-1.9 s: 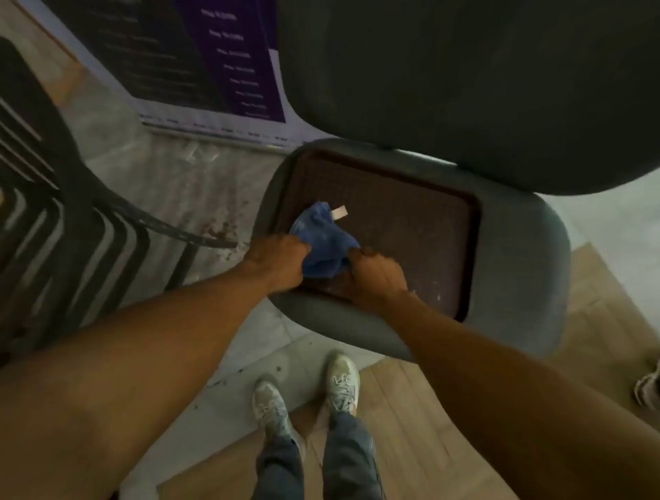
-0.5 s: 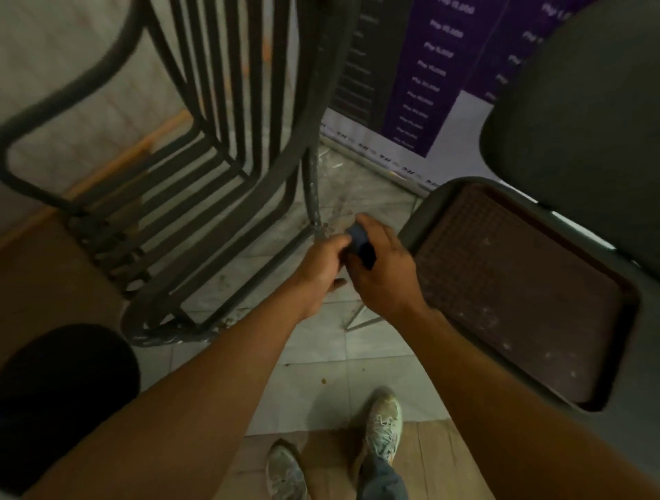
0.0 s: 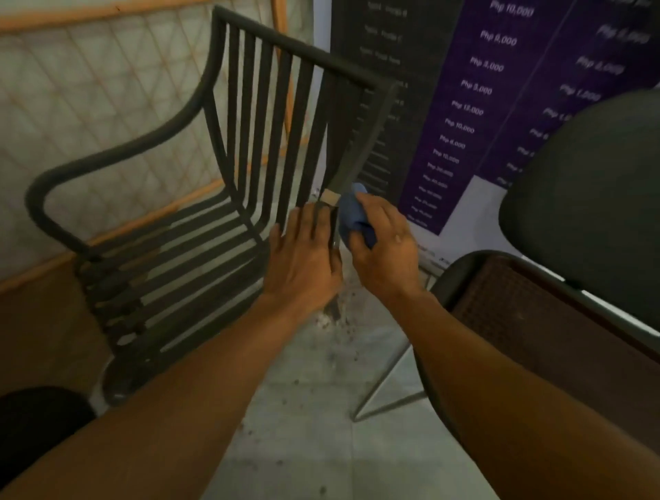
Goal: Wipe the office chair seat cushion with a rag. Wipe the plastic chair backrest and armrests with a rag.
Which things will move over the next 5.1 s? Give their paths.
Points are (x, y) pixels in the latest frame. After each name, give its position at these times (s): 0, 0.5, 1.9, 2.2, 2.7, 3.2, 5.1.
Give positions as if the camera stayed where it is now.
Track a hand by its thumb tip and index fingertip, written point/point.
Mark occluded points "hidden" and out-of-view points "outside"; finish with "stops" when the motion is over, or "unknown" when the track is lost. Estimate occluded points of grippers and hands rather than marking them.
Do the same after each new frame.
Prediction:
blue cloth rag: (354, 216) (364, 224) (339, 223) (333, 268) (340, 228) (334, 296) (340, 308)
left hand: (333, 247)/(323, 204) (333, 240)/(323, 205) (325, 259)/(317, 219) (323, 257)/(315, 220) (322, 263)/(317, 233) (324, 263)/(313, 228) (323, 326)/(314, 301)
right hand: (357, 229)/(365, 196) (360, 231)/(376, 210) (341, 237)/(343, 218) (334, 280)/(335, 264) (345, 238)/(347, 220) (336, 301)/(335, 290) (334, 316)/(344, 306)

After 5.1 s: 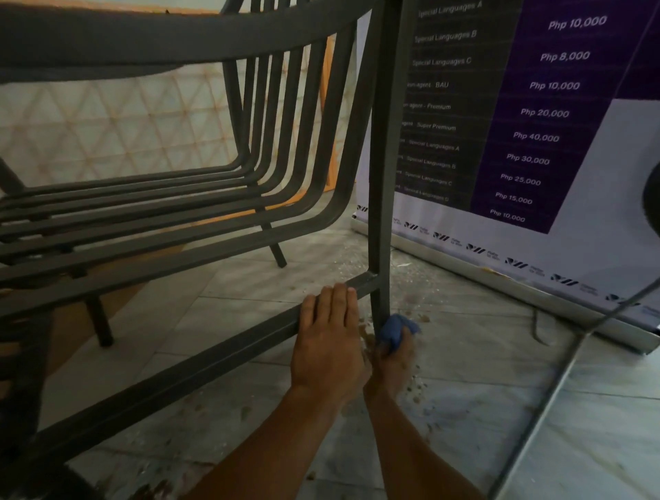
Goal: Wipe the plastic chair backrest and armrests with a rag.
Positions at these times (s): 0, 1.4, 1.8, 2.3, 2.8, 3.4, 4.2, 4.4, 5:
blue cloth rag: (395, 331) (391, 224) (411, 20) (386, 294) (362, 170) (40, 86) outside outside outside
left hand: (366, 333)/(350, 278) (373, 332)/(351, 276) (372, 340)/(352, 280) (363, 358)/(354, 289) (325, 239)/(312, 126) outside unknown
right hand: (385, 343)/(402, 328) (392, 220)/(390, 220) (403, 26)/outside (387, 287)/(386, 289) (363, 167)/(375, 130) (44, 122)/(63, 28) outside outside outside

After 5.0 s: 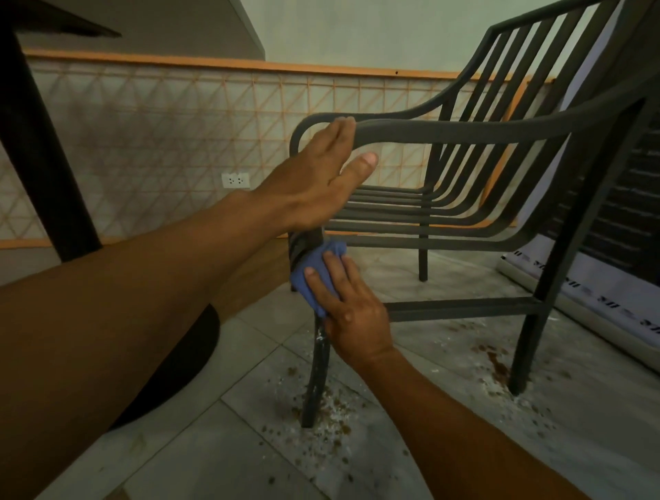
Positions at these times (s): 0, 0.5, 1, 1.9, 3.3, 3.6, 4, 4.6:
blue cloth rag: (317, 272) (313, 264) (332, 305) (321, 354) (311, 411) (305, 432) (319, 385) (332, 318)
left hand: (368, 156)/(347, 118) (357, 195)/(351, 146) (332, 256)/(330, 207) (333, 316)/(321, 304) (324, 255)/(319, 238) (321, 252)/(319, 235) (319, 257)/(318, 240) (327, 252)/(325, 237)
right hand: (327, 313)/(312, 272) (310, 272)/(301, 241) (325, 324)/(316, 284) (313, 376)/(320, 339) (317, 428)/(303, 399) (299, 438)/(299, 427) (321, 402)/(313, 375) (338, 324)/(344, 291)

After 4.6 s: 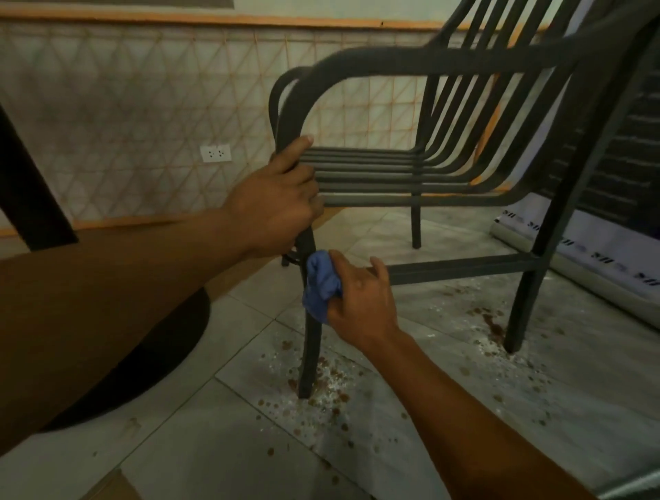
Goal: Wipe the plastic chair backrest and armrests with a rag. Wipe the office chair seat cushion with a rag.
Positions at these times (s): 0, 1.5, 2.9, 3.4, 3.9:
blue cloth rag: (321, 285) (373, 134) hidden hidden outside
left hand: (310, 210)/(308, 196) (383, 110)/(344, 47) unknown
right hand: (328, 290)/(333, 255) (364, 85)/(371, 113) unknown

